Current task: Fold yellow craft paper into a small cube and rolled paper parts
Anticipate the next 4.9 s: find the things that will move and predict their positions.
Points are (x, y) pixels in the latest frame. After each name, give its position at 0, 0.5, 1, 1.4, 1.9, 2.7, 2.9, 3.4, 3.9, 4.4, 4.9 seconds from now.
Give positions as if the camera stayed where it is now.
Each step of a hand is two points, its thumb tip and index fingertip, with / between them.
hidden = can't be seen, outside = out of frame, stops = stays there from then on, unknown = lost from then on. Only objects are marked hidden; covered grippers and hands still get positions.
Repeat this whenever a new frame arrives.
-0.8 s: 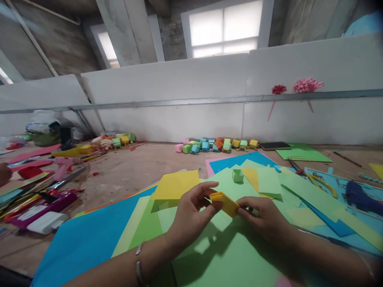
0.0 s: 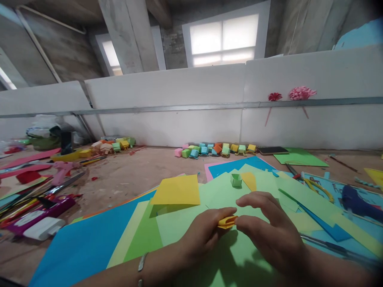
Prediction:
folded yellow craft paper: (227, 222) (232, 230) (236, 229) (236, 232) (234, 236) (235, 227) (233, 223) (235, 236) (227, 225) (233, 242) (237, 247)
left hand: (228, 224)/(237, 212) (239, 238)/(243, 248) (236, 239)/(243, 259) (238, 237)/(239, 262) (241, 243)/(240, 265) (232, 233)/(241, 246) (231, 231)/(238, 233) (233, 234)/(228, 238) (230, 226)/(224, 225) (237, 246)/(231, 232) (243, 259)/(233, 245)
right hand: (247, 217)/(239, 226) (244, 227)/(241, 239) (243, 229)/(248, 236) (236, 233)/(240, 241) (237, 236)/(246, 252) (235, 233)/(240, 231) (235, 225)/(244, 235) (234, 237)/(247, 251) (235, 228)/(232, 233) (237, 237)/(233, 251) (245, 238)/(236, 250)

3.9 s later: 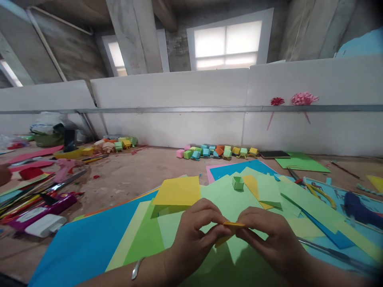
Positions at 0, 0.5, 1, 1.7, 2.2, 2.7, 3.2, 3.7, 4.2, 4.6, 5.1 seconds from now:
folded yellow craft paper: (231, 228) (237, 245) (241, 250) (241, 261) (238, 251) (235, 223) (215, 212) (221, 220) (234, 232) (238, 221) (237, 224)
left hand: (234, 229)/(228, 228) (242, 249)/(235, 234) (249, 263)/(237, 248) (252, 268)/(238, 256) (248, 260)/(235, 250) (245, 258)/(228, 232) (237, 231)/(236, 204) (228, 224)/(227, 225) (236, 243)/(247, 240) (234, 234)/(246, 217) (234, 230)/(242, 223)
right hand: (238, 231)/(236, 235) (241, 240)/(237, 254) (249, 241)/(240, 253) (245, 244)/(246, 266) (244, 242)/(245, 259) (254, 222)/(252, 237) (241, 237)/(235, 243) (248, 225)/(236, 216) (263, 257)/(238, 235) (250, 213)/(250, 219) (245, 213)/(247, 222)

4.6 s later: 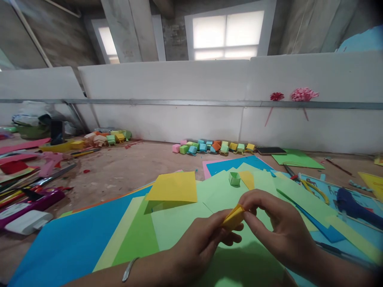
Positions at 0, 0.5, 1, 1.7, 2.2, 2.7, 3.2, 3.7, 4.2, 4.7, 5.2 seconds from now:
folded yellow craft paper: (233, 218) (233, 221) (236, 233) (230, 225) (232, 223) (228, 223) (233, 220) (230, 265) (224, 230) (221, 214) (222, 229)
left hand: (229, 231)/(242, 213) (229, 226)/(238, 219) (228, 229)/(228, 249) (218, 225)/(225, 233) (223, 222)/(226, 232) (225, 220)/(225, 232) (226, 223)/(232, 225) (232, 237)/(231, 230) (222, 209)/(213, 215) (212, 195)/(203, 202) (226, 241)/(224, 233)
right hand: (247, 210)/(246, 216) (241, 209)/(243, 219) (240, 215)/(246, 230) (236, 214)/(238, 223) (234, 217)/(231, 218) (235, 215)/(239, 221) (233, 222)/(237, 231) (230, 245)/(249, 253) (226, 227)/(240, 243) (228, 212)/(233, 228) (228, 227)/(233, 238)

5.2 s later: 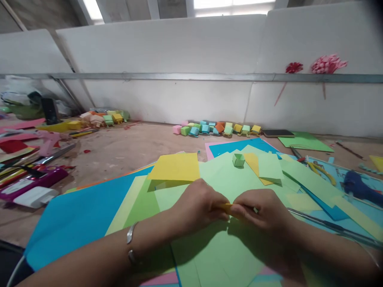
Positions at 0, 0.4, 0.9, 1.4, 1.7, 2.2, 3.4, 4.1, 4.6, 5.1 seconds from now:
folded yellow craft paper: (226, 207) (230, 199) (232, 189) (234, 192) (230, 194) (230, 207) (226, 208) (226, 208) (228, 201) (226, 202)
left hand: (229, 218)/(228, 211) (226, 197)/(230, 206) (227, 200)/(227, 187) (235, 206)/(230, 196) (226, 187)/(225, 192) (234, 196)/(233, 195) (215, 203)/(216, 174) (214, 215)/(213, 220) (212, 218)/(216, 222) (213, 199)/(213, 204)
right hand: (232, 206)/(236, 216) (236, 192)/(233, 195) (237, 182)/(234, 180) (235, 197)/(233, 175) (240, 190)/(236, 169) (234, 199)/(229, 177) (236, 203)/(231, 210) (235, 227)/(237, 230) (240, 215)/(241, 224) (236, 201)/(240, 209)

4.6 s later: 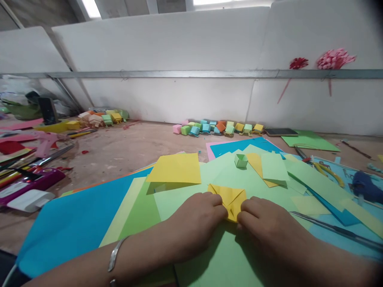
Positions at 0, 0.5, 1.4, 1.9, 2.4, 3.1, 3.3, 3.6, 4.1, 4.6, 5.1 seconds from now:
folded yellow craft paper: (231, 204) (229, 205) (227, 205) (229, 205) (226, 213) (231, 178) (219, 190) (222, 190) (231, 211) (234, 216) (242, 218)
left hand: (214, 222)/(219, 227) (215, 202)/(215, 207) (212, 203)/(213, 204) (214, 206)/(224, 183) (209, 207)/(215, 213) (227, 184)/(222, 172) (240, 201)/(238, 185) (234, 198)/(235, 187) (236, 214)/(242, 214) (228, 218)/(238, 218) (258, 241)/(249, 243)
right hand: (243, 219)/(245, 228) (240, 204)/(244, 213) (240, 203)/(244, 211) (239, 205)/(231, 187) (236, 205)/(237, 210) (248, 193)/(242, 184) (239, 212)/(232, 201) (235, 224)/(227, 207) (257, 219)/(240, 209) (250, 214)/(241, 218) (260, 215)/(251, 223)

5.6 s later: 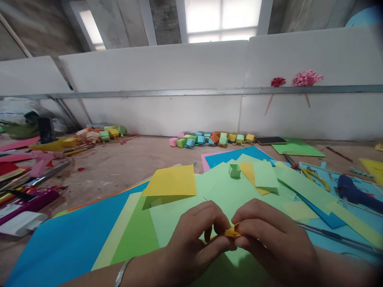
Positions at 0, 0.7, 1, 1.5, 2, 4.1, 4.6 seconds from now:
folded yellow craft paper: (232, 232) (235, 230) (233, 230) (232, 234) (227, 236) (206, 209) (208, 210)
left hand: (235, 237)/(223, 240) (240, 241)/(224, 242) (240, 239)/(224, 240) (240, 246)/(226, 244) (232, 232)/(222, 239) (202, 182)/(199, 181) (202, 182)/(201, 179)
right hand: (243, 238)/(239, 244) (243, 239)/(243, 245) (240, 237)/(242, 247) (240, 243)/(237, 255) (234, 237)/(235, 243) unknown

